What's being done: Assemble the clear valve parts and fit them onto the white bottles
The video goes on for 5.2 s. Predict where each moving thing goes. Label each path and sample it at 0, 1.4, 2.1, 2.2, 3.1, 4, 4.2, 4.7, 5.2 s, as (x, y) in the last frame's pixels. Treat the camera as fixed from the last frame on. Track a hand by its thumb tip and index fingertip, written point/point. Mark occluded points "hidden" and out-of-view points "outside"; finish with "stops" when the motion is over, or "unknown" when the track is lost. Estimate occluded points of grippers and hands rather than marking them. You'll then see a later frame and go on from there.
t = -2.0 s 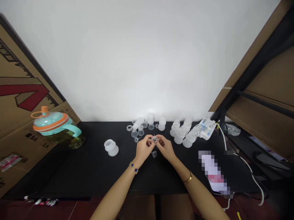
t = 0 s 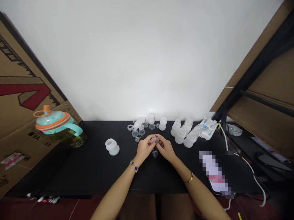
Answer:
right hand: (157, 143)/(154, 135) (156, 141)/(154, 139) (156, 141)/(154, 139) (156, 141)/(155, 139) (156, 141)/(154, 140) (158, 139)/(157, 139) stops

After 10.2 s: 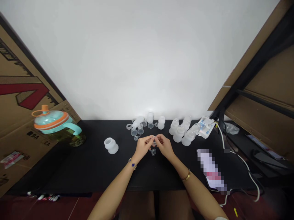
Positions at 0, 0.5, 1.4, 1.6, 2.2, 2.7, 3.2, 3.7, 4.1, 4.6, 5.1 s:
left hand: (154, 138)/(157, 139) (154, 138)/(157, 140) (154, 137)/(155, 135) (153, 136)/(154, 134) (153, 136)/(154, 132) (154, 137)/(155, 133) (157, 141)/(157, 137) (158, 142)/(158, 138) stops

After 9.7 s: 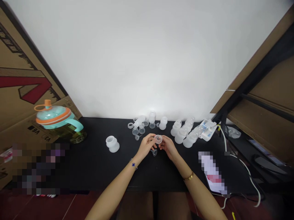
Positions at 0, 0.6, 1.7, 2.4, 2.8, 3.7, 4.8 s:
right hand: (160, 136)/(159, 139) (158, 136)/(158, 139) (158, 137)/(157, 140) (157, 138)/(155, 143) stops

